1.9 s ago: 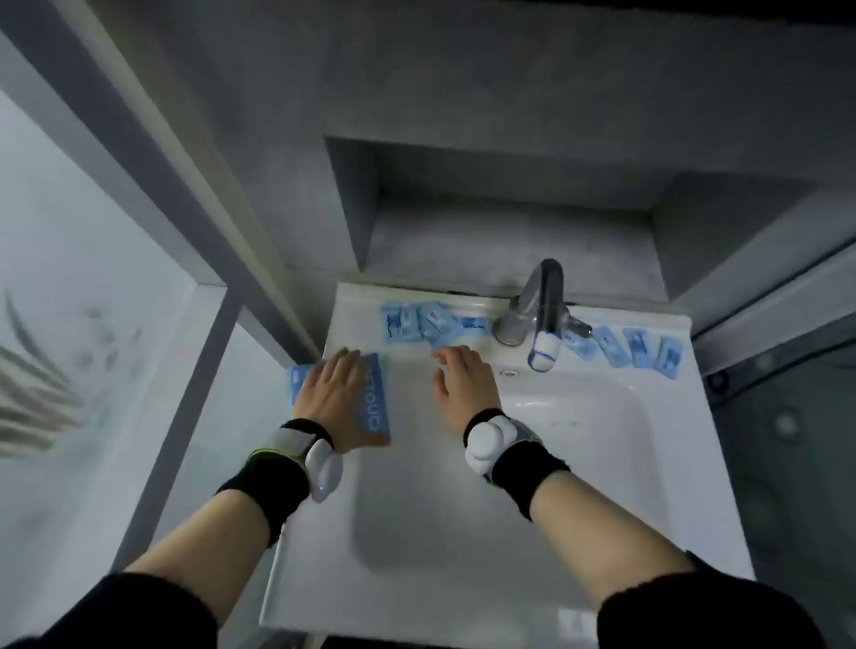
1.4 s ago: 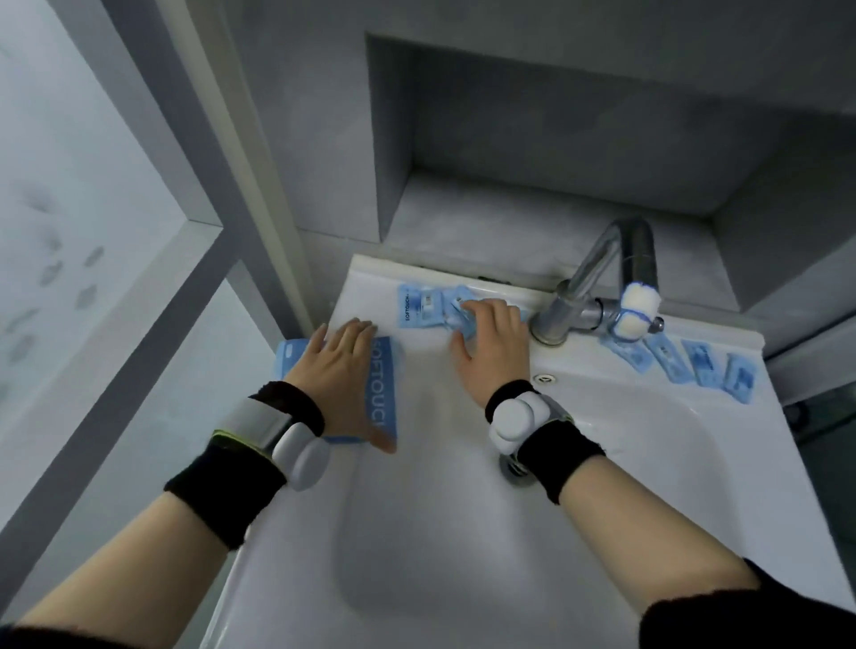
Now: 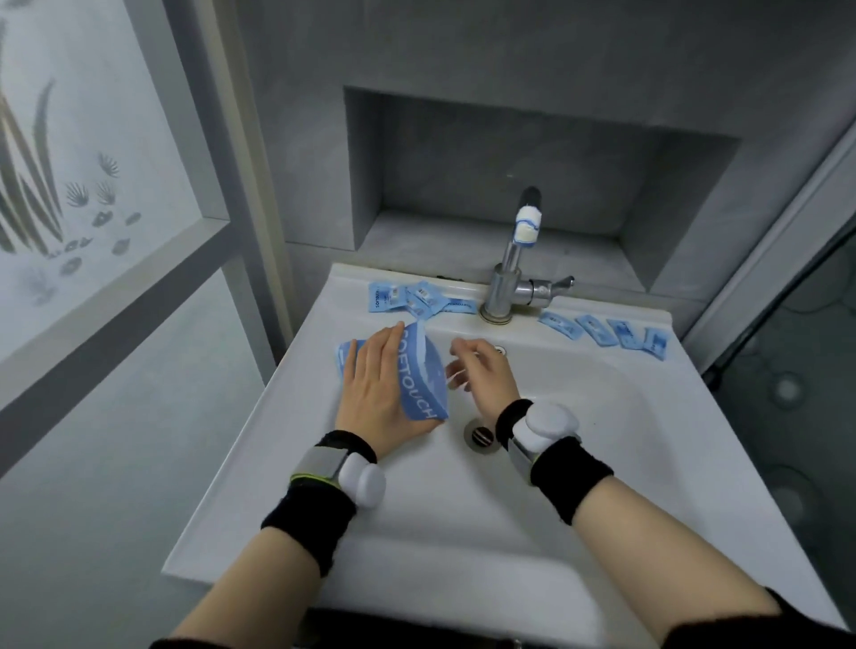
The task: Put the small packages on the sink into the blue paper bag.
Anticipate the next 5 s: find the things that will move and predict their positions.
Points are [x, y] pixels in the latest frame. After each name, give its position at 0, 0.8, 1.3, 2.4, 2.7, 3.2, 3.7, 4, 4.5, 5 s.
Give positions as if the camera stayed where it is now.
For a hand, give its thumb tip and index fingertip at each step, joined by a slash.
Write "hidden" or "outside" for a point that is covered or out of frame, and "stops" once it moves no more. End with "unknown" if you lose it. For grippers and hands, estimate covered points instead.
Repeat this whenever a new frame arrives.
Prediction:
blue paper bag: [405, 372] [405, 369] [403, 367] [427, 391] [427, 392] [436, 391] [451, 390] [449, 392] [451, 393] [459, 399]
small blue sachet: [425, 294] [421, 292] [432, 295] [489, 370] [489, 376] [464, 402] [475, 396] [468, 397] hidden hidden
left hand: [445, 416]/[399, 328] [451, 401]/[389, 323] [446, 400]/[384, 324] [460, 444]/[428, 345] [458, 442]/[425, 345] [468, 441]/[438, 340] [486, 435]/[451, 343] [481, 439]/[447, 346] [482, 443]/[452, 349] [489, 452]/[467, 357]
right hand: [454, 339]/[451, 354] [433, 303]/[426, 296] [446, 304]/[442, 299] [489, 380]/[500, 360] [492, 382]/[499, 371] [459, 411]/[457, 393] [476, 398]/[476, 385] [474, 401]/[473, 389] [468, 409]/[468, 398] [472, 422]/[463, 415]

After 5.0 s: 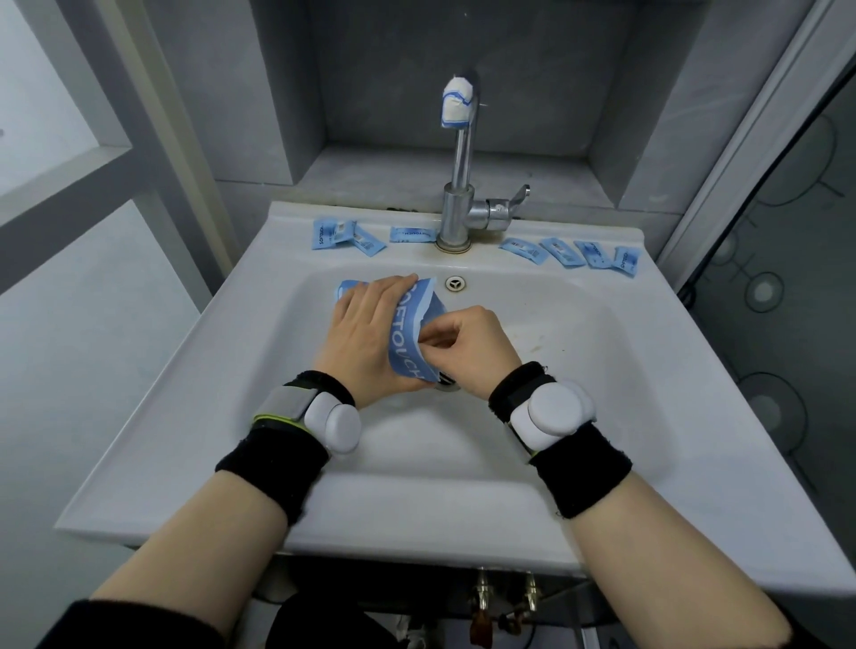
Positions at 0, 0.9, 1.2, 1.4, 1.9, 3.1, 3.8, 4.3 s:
right hand: [420, 347]/[409, 341] [426, 351]/[443, 366] [426, 347]/[421, 356] [419, 348]/[415, 356] [414, 354]/[416, 366] [474, 287]/[472, 279] [477, 299]/[477, 290] [509, 260]/[504, 253]

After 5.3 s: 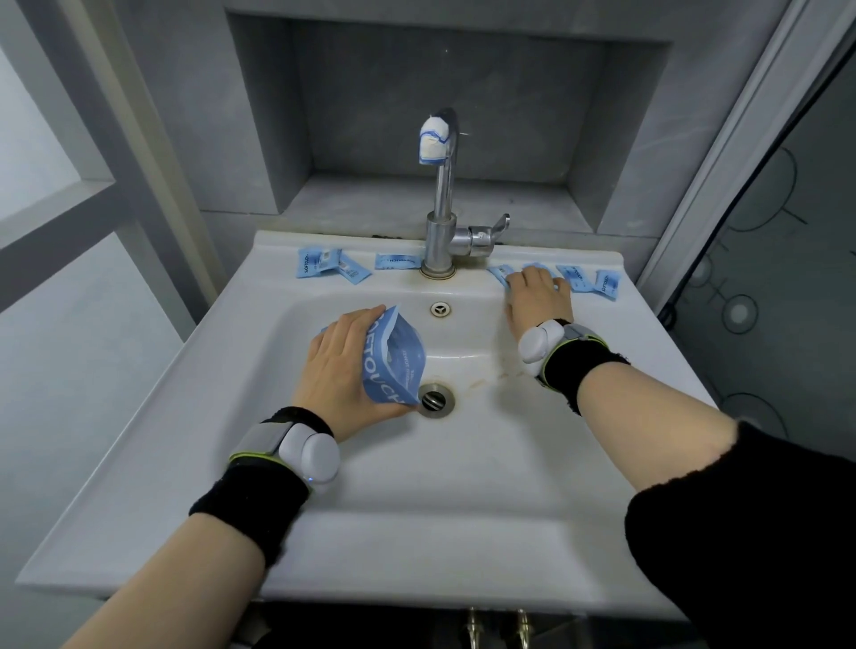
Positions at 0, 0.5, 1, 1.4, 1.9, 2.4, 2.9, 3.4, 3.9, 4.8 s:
small blue sachet: [504, 274] [505, 282] [483, 275] [474, 295] [457, 319] [414, 347] [408, 358] hidden hidden hidden
right hand: [516, 299]/[513, 277] [510, 285]/[512, 282] [504, 273]/[508, 276] [495, 305]/[489, 304] [474, 328]/[461, 329] [433, 337]/[438, 343] [409, 353]/[412, 355] [402, 367]/[398, 359] [403, 375]/[393, 371] [406, 380]/[395, 380]

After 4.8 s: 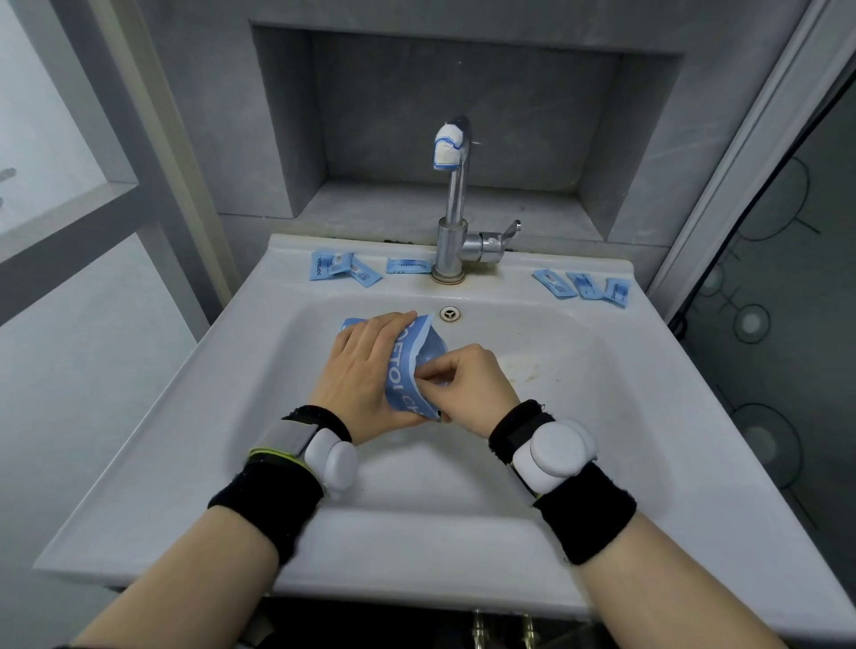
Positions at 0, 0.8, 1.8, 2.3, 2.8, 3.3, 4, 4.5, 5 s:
left hand: [440, 416]/[411, 315] [443, 415]/[416, 314] [445, 415]/[420, 316] [447, 415]/[423, 318] [447, 413]/[424, 316] [447, 413]/[421, 317] [442, 412]/[414, 314] [431, 402]/[398, 312] [430, 401]/[393, 311]
right hand: [415, 382]/[405, 382] [415, 387]/[406, 383] [419, 387]/[406, 392] [421, 389]/[408, 391] [419, 389]/[409, 387] [419, 388]/[407, 387] [417, 379]/[408, 373] [423, 355]/[421, 356] [442, 335]/[444, 342]

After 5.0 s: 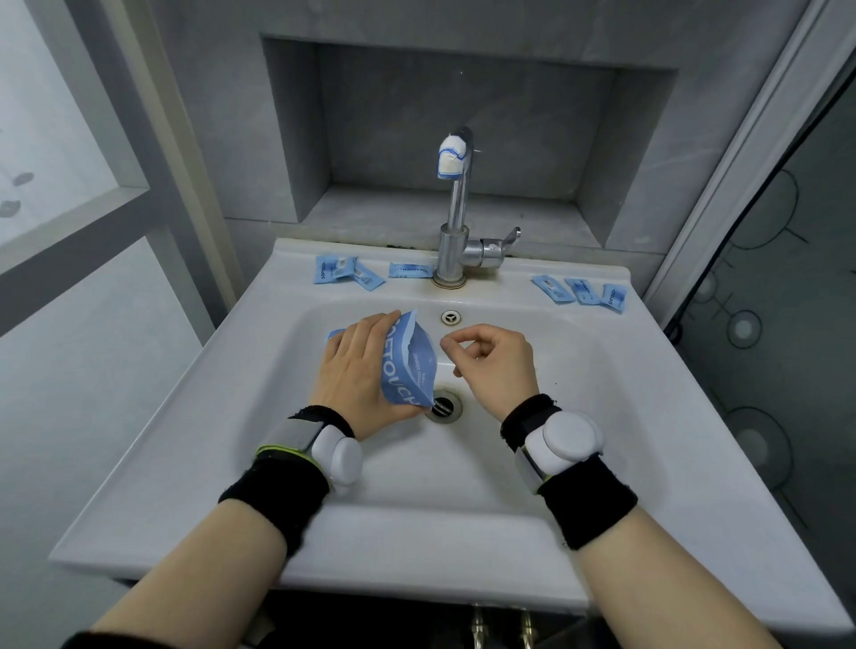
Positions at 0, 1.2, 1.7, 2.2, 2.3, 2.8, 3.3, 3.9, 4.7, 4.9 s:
small blue sachet: [552, 289] [552, 289] [552, 289] [551, 285] [550, 285] [548, 293] [552, 293] [504, 321] [481, 326] [473, 326]
right hand: [444, 337]/[446, 344] [508, 321]/[505, 324] [539, 316]/[552, 285] [541, 313]/[555, 286] [541, 313]/[552, 289] [562, 304]/[555, 306] [562, 293]/[556, 290] [511, 322]/[508, 319] [475, 337]/[475, 320] [467, 338]/[465, 322]

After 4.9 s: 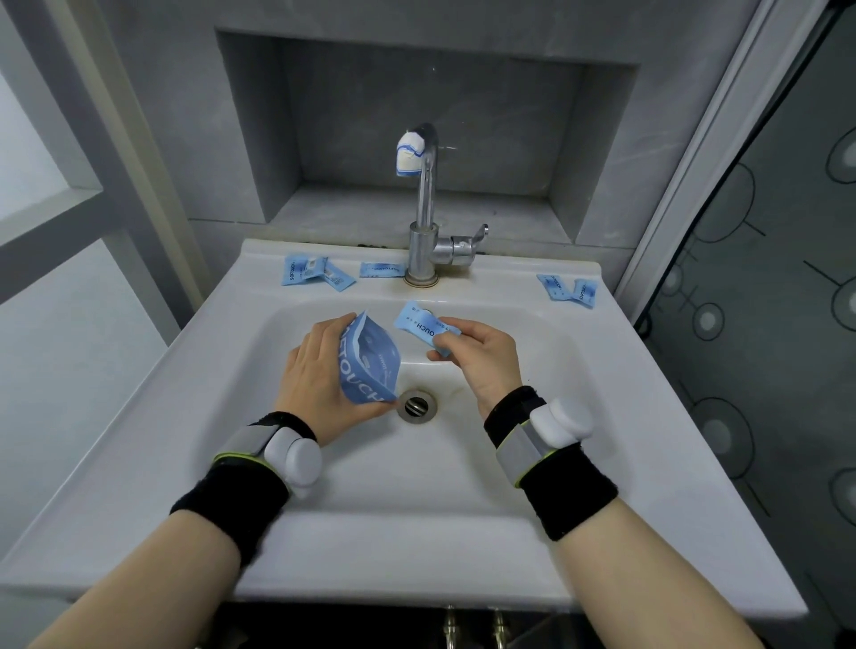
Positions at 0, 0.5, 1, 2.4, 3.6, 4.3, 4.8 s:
blue paper bag: [361, 359] [360, 360] [358, 358] [371, 371] [372, 370] [378, 372] [379, 373]
small blue sachet: [427, 327] [418, 333] [411, 339] [394, 360] [387, 370] hidden hidden
left hand: [398, 402]/[356, 315] [398, 400]/[354, 317] [398, 400]/[354, 316] [404, 416]/[374, 324] [408, 417]/[378, 323] [415, 418]/[392, 325] [416, 419]/[394, 326]
right hand: [435, 338]/[432, 321] [430, 344]/[425, 328] [429, 346]/[423, 329] [399, 368]/[400, 352] [390, 376]/[393, 365] stops

